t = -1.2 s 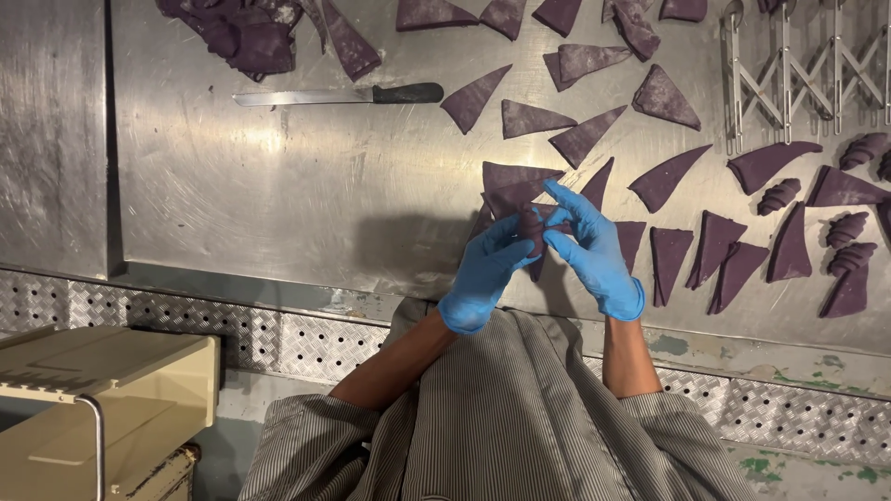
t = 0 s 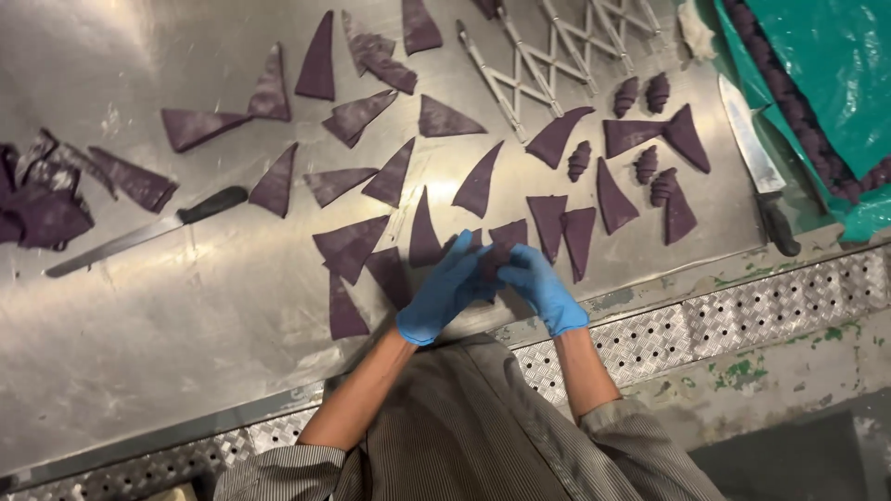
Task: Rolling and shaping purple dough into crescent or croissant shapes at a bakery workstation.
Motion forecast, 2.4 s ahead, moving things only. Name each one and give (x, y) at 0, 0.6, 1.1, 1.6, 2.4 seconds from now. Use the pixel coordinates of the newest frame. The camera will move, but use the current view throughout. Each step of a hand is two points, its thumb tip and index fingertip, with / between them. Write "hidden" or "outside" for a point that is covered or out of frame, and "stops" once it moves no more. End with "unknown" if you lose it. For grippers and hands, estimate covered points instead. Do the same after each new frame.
rolled purple dough croissant: (494, 262) (674, 111) (650, 95) hidden hidden
flour-dusted purple dough triangle: (138, 181) (138, 181) (138, 181) (167, 177) (184, 318)
left hand: (467, 260)/(477, 236) (349, 289)/(349, 272) (200, 227)/(170, 217) (199, 184)/(164, 177) (215, 316)/(206, 277)
right hand: (502, 273)/(494, 255) (688, 94)/(715, 97) unknown

